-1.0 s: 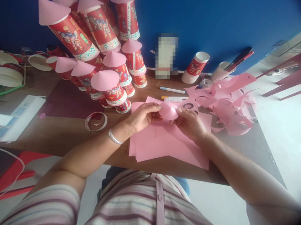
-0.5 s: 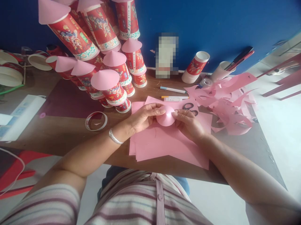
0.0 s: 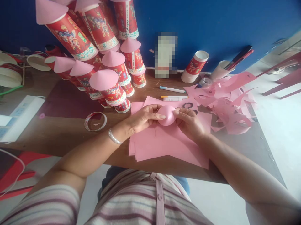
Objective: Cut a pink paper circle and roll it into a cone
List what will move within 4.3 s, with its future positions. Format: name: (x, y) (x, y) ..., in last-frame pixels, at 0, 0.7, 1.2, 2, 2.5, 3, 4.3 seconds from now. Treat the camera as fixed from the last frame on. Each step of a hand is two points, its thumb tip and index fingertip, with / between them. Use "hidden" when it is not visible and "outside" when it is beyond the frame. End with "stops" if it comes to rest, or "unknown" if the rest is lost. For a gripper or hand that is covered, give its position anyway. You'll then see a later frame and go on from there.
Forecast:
pink paper cone: (167, 115) (163, 110) (166, 112) (123, 126) (113, 127) (114, 126) (110, 126)
left hand: (167, 118)/(166, 112) (160, 102)/(158, 104) (163, 104)/(162, 107) (116, 127)/(115, 121) (102, 129)/(101, 125) (111, 126)/(114, 125) (108, 133)/(113, 118)
right hand: (174, 110)/(174, 116) (169, 115)/(169, 116) (174, 109)/(175, 116) (168, 115)/(168, 118) (166, 116)/(166, 119) stops

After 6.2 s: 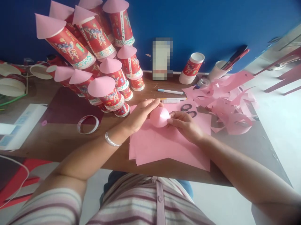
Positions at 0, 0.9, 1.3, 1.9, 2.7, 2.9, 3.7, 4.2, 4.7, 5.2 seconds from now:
pink paper cone: (159, 116) (164, 117) (163, 122) (163, 122) (164, 121) (164, 125) stops
left hand: (165, 102)/(162, 109) (164, 114)/(162, 110) (169, 120)/(163, 116) stops
right hand: (167, 120)/(168, 122) (171, 113)/(171, 117) (164, 121)/(168, 125) (165, 120)/(168, 125) (166, 118)/(169, 124) (163, 121)/(168, 125) (165, 120)/(169, 126) (163, 122)/(168, 127) (164, 124)/(170, 128) (164, 119)/(169, 126)

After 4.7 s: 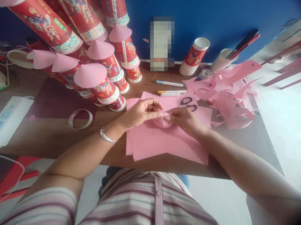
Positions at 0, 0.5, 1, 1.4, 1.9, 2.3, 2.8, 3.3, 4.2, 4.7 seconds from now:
pink paper cone: (163, 120) (162, 119) (162, 119) (162, 119) (162, 118) (163, 117) (163, 117) (162, 116) (162, 117) (162, 114)
left hand: (167, 115)/(161, 111) (166, 115)/(161, 111) (166, 114)/(162, 111) (166, 114)/(162, 110) (166, 118)/(162, 110) (166, 115)/(162, 108) (167, 114)/(161, 108) (166, 113)/(161, 108) (166, 112)/(162, 108) (162, 106)/(159, 104)
right hand: (163, 118)/(169, 123) (163, 113)/(168, 120) (164, 113)/(166, 119) (163, 113)/(167, 119) (164, 113)/(170, 121) (164, 116)/(166, 119) (164, 117)/(167, 120) (168, 108)/(174, 118) (164, 114)/(168, 120) (173, 102)/(174, 114)

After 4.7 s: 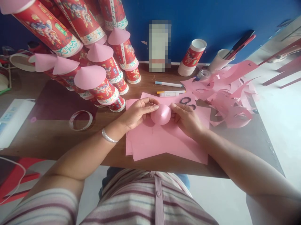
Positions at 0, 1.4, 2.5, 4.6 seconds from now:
pink paper cone: (161, 114) (163, 108) (160, 108) (101, 123)
left hand: (161, 106)/(158, 105) (157, 102)/(155, 100) (157, 106)/(157, 99) (80, 121)/(86, 116)
right hand: (171, 102)/(173, 114) (172, 104)/(173, 114) (169, 110)/(169, 113) (158, 120)/(162, 128)

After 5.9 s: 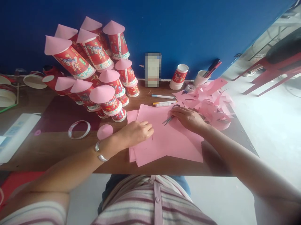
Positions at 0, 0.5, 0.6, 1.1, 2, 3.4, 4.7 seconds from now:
black-handled scissors: (172, 115) (172, 112) (172, 112) (173, 112) (176, 109) (170, 107) (171, 107)
left hand: (144, 129)/(145, 134) (144, 125)/(147, 128) (143, 125)/(147, 128) (142, 127)/(144, 131) (144, 126)/(146, 129) (148, 121)/(147, 122) (147, 120)/(146, 122)
right hand: (178, 115)/(169, 115) (177, 112)/(169, 111) (177, 112)/(169, 111) (177, 111)/(171, 110) (178, 109)/(174, 109) (167, 105)/(164, 103) (167, 103)/(167, 100)

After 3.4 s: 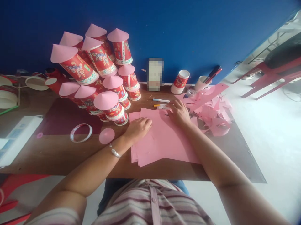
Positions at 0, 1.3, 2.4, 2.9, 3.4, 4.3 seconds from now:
black-handled scissors: (171, 111) (172, 111) (182, 113) stops
red printed paper cup: (181, 81) (181, 81) (181, 80) (178, 82) (178, 81) (196, 74)
left hand: (149, 125)/(148, 126) (148, 124)/(147, 126) (151, 127)/(151, 128) (181, 94)/(176, 87) (181, 84)/(177, 83) (171, 87)/(175, 84)
right hand: (168, 110)/(165, 107) (168, 107)/(168, 104) (181, 82)/(183, 69) (178, 80)/(174, 71) (179, 79)/(176, 69) (195, 78)/(198, 54)

